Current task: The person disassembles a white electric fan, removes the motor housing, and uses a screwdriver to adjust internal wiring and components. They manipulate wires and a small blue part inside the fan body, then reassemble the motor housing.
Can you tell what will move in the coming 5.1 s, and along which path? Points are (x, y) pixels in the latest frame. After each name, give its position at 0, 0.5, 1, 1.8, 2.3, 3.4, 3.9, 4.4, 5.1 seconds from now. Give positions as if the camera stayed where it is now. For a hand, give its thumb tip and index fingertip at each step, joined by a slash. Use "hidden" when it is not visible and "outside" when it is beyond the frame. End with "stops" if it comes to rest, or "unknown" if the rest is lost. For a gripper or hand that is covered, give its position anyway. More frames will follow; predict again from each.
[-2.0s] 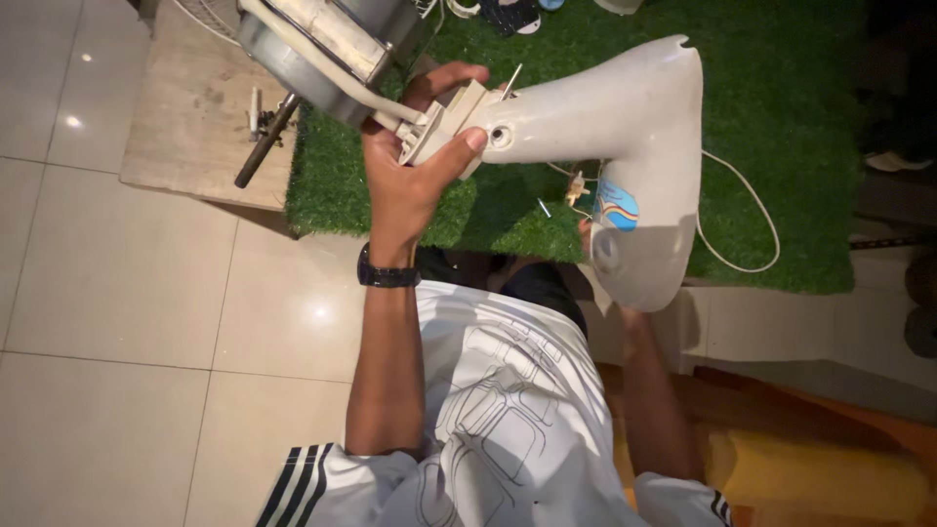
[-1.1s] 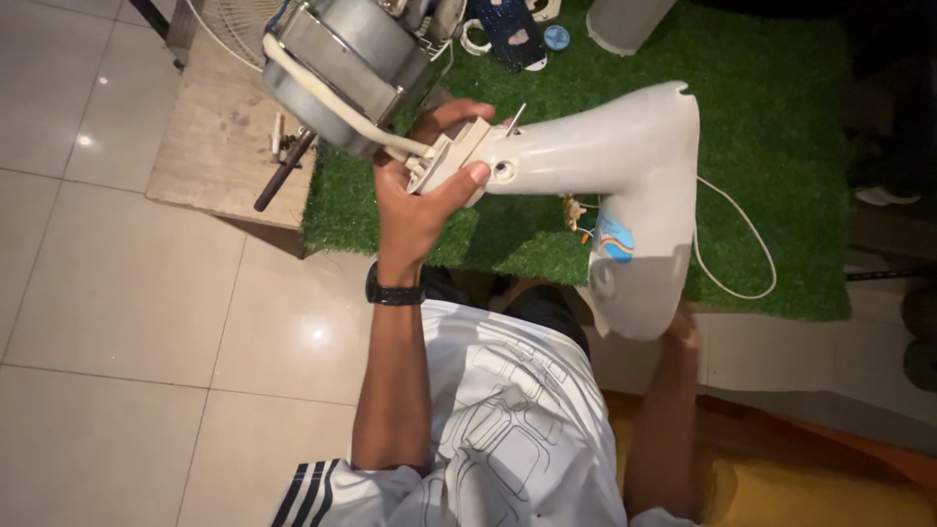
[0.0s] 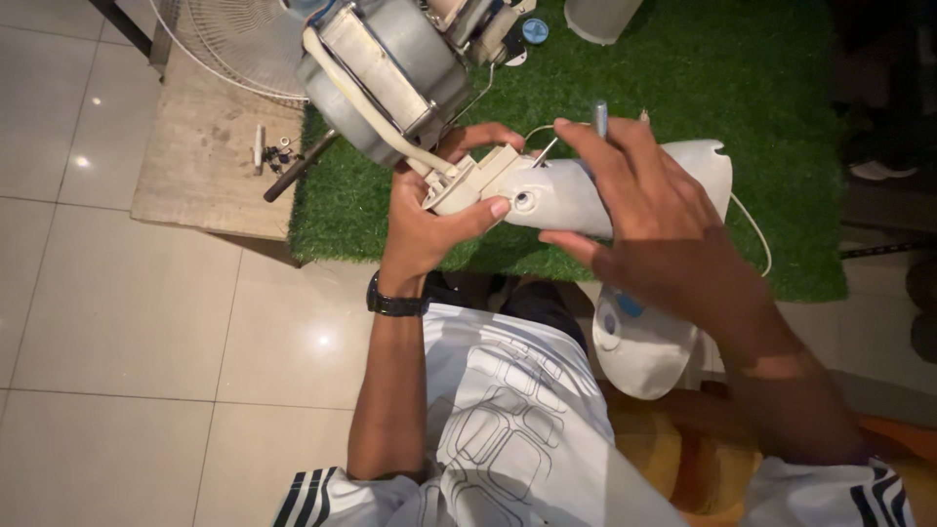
white fan neck housing with motor and cord: (568, 196) (570, 186) (568, 183) (574, 182) (550, 155) (508, 149) (452, 163) (470, 146) (596, 190)
silver bolt: (600, 119) (603, 99) (608, 91) (647, 98) (549, 168) (483, 160) (397, 172) (415, 158) (545, 190)
green-handled screwdriver: hidden hidden hidden hidden hidden hidden (626, 210) (624, 234) (878, 291)
left hand: (506, 203)/(502, 137) (512, 190)/(504, 130) (510, 188)/(503, 129) (512, 188)/(506, 129) (512, 174)/(500, 114) (464, 163)/(450, 111) (380, 173)/(361, 126) (399, 163)/(379, 116) (528, 192)/(525, 143)
right hand: (548, 245)/(565, 127) (547, 239)/(566, 106) (545, 235)/(569, 100) (635, 160)/(624, 112) (579, 178)/(566, 165) (512, 159)/(519, 129) (656, 115)/(652, 117) (646, 237)/(647, 233) (685, 229)/(702, 221)

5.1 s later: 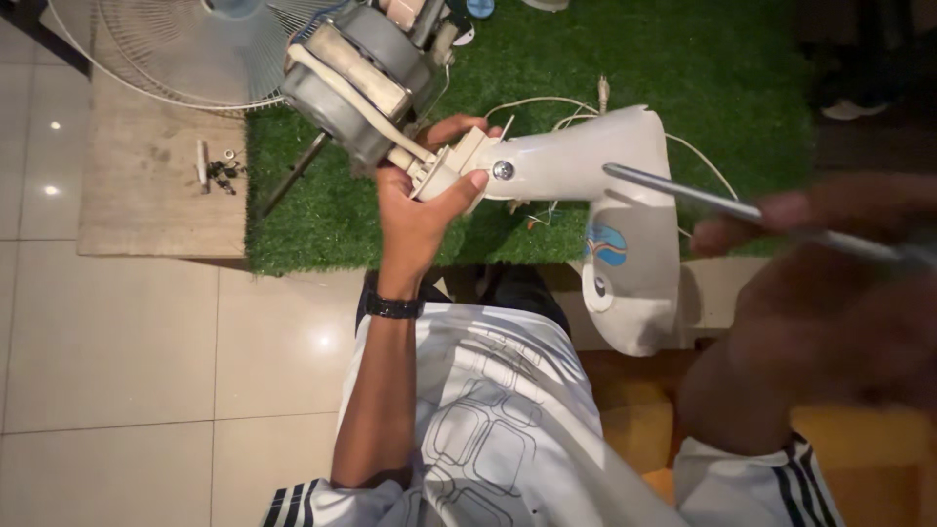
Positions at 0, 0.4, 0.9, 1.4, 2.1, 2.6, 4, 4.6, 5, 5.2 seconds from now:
white fan neck housing with motor and cord: (553, 164) (551, 175) (553, 166) (555, 167) (552, 172) (554, 169) (526, 174) stops
silver bolt: (502, 170) (507, 179) (511, 179) (512, 181) (507, 176) (510, 166) (500, 184) (513, 203) stops
green-handled screwdriver: (834, 239) (757, 232) (648, 208) (703, 228) (751, 191) (682, 234) (630, 155) (622, 181) (626, 190) (622, 190)
brown cloth rag: (374, 100) (374, 100) (374, 100) (374, 100) (374, 100) (374, 100) (374, 100) (374, 100) (360, 96) (323, 90)
left hand: (484, 174)/(475, 124) (488, 181)/(480, 132) (491, 183)/(483, 133) (495, 185)/(485, 135) (486, 177)/(476, 132) (492, 173)/(483, 138) (488, 197)/(484, 190) (404, 172)/(409, 167) (345, 111)/(332, 107) (303, 76)/(287, 68)
right hand: (639, 196)/(657, 185) (651, 197)/(699, 169) (618, 217)/(650, 178) (628, 209)/(662, 176) (689, 184)/(735, 169) (652, 238)/(686, 224) (611, 178)/(618, 161) (611, 189)/(618, 180) (615, 199)/(626, 190) (612, 197)/(624, 189)

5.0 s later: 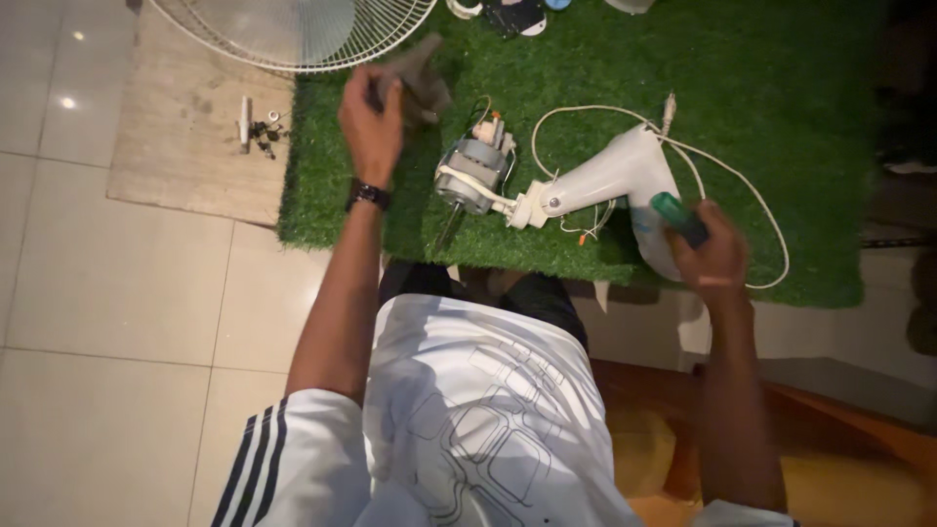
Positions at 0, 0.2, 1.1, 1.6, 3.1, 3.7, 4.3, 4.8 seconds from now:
white fan neck housing with motor and cord: (583, 187) (579, 186) (582, 197) (590, 203) (581, 215) (580, 215) (583, 219) (586, 211)
green-handled screwdriver: (682, 221) (679, 220) (676, 227) (681, 235) (664, 274) (663, 271) stops
brown cloth rag: (417, 81) (383, 68) (362, 92) stops
small metal nut: hidden hidden (412, 119) (526, 126) hidden hidden hidden hidden
left hand: (396, 85)/(383, 78) (358, 44)/(342, 32) (412, 124)/(401, 112) (520, 128)/(520, 124) (543, 206)/(554, 203) (541, 202)/(553, 204) (590, 206)/(544, 205) (590, 219)/(539, 215)
right hand: (667, 227)/(681, 219) (664, 224)/(679, 218) (668, 235)/(684, 226) (673, 243)/(689, 239) (658, 271)/(673, 264) (655, 273)/(671, 265) (661, 272)/(675, 266) (662, 267)/(678, 258)

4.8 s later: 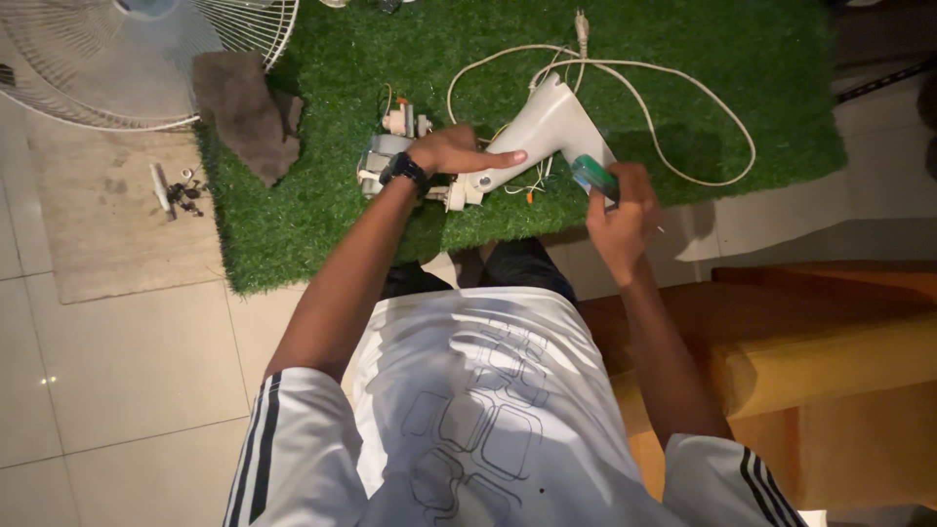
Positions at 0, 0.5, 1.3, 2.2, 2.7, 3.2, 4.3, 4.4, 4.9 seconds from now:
white fan neck housing with motor and cord: (508, 152) (504, 101) (596, 122) (596, 137) (594, 137) (593, 141) (611, 154) (607, 167) (610, 195)
silver bolt: (485, 183) (490, 139) (573, 157) (571, 167) (567, 168) (567, 170) hidden hidden hidden
green-handled screwdriver: (602, 180) (614, 94) (668, 210) (627, 226) (624, 226) (635, 231) (674, 214) (670, 225) (639, 257)
left hand: (515, 159)/(472, 171) (515, 107)/(478, 145) (604, 125)/(558, 154) (602, 139)/(552, 165) (599, 142)/(549, 164) (598, 143)/(549, 164) (595, 180)/(581, 139) (592, 190)/(583, 147) (570, 208)/(594, 162)
right hand: (599, 183)/(610, 168) (609, 95)/(618, 88) (675, 224)/(686, 223) (628, 241)/(639, 241) (626, 240)/(637, 240) (643, 240)/(654, 240) (707, 149)/(682, 146) (697, 172)/(681, 161) (693, 205)/(680, 196)

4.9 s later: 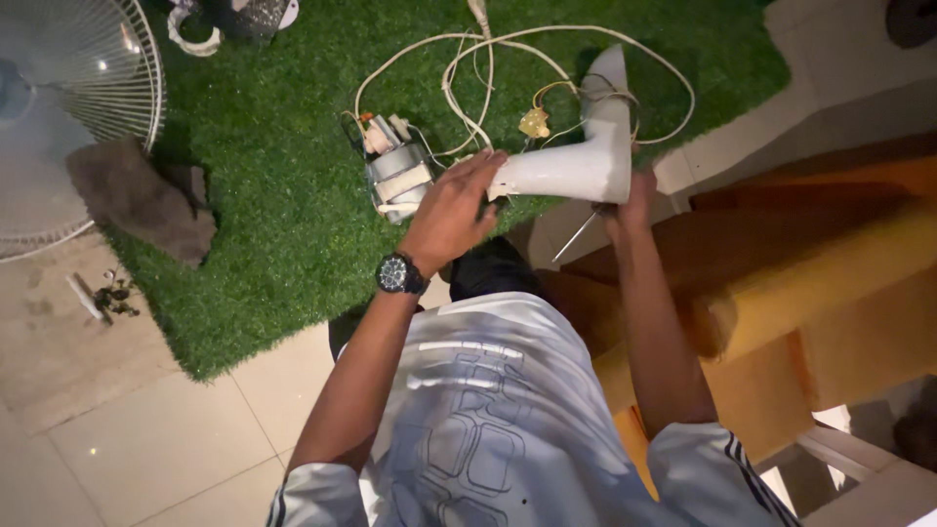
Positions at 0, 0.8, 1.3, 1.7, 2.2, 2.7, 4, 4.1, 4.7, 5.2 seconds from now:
white fan neck housing with motor and cord: (539, 173) (541, 183) (539, 188) (539, 199) (541, 206) (536, 195) (536, 168) (532, 159) (492, 97) (487, 87)
green-handled screwdriver: (593, 220) (586, 226) (583, 236) (575, 248) (570, 261) (579, 250) (592, 216) (594, 202) (580, 187) (600, 164)
left hand: (491, 209)/(500, 156) (496, 205)/(506, 171) (496, 171)/(503, 165) (493, 175)/(498, 170) (498, 180)/(498, 176) (491, 176)/(495, 170) (493, 177)/(495, 152) (503, 192)/(492, 141) (477, 136)/(466, 117) (467, 124)/(457, 119)
right hand: (633, 153)/(619, 144) (624, 170)/(606, 159) (616, 186)/(602, 178) (620, 198)/(611, 183) (622, 206)/(612, 192) (618, 192)/(611, 181) (622, 159)/(622, 145) (629, 139)/(618, 135) (596, 135)/(610, 140) (593, 207)/(603, 189)

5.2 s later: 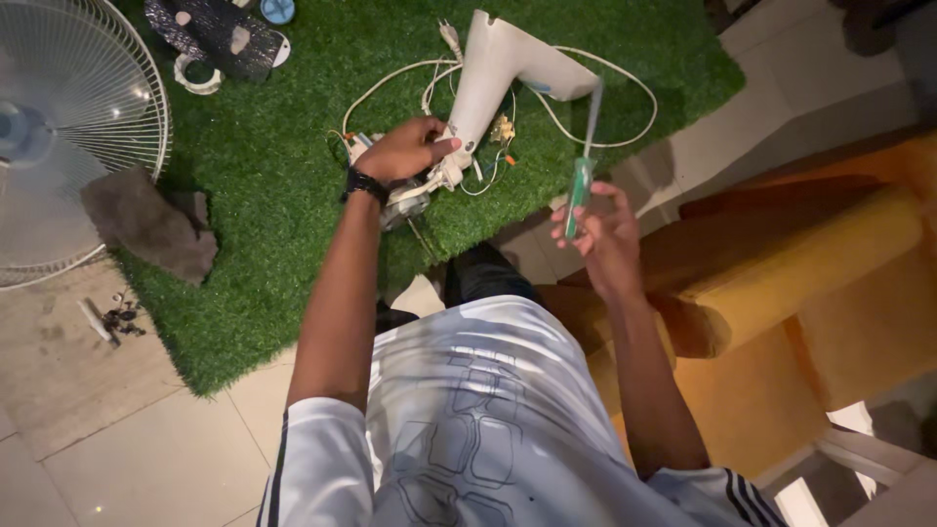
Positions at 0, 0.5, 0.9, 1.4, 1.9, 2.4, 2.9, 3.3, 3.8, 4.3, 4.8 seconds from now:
green-handled screwdriver: (584, 168) (524, 195) (522, 196) (521, 200) (526, 200) (524, 194) (523, 197) (521, 190) (524, 181) stops
right hand: (582, 209)/(589, 191) (529, 215)/(539, 202) (526, 213)/(536, 202) (530, 225)/(541, 203) (529, 220)/(544, 206) (527, 214)/(541, 203) (530, 214)/(547, 199) (531, 211)/(550, 196) (538, 204)/(557, 187) (528, 202)/(556, 187) (529, 201)/(561, 181)

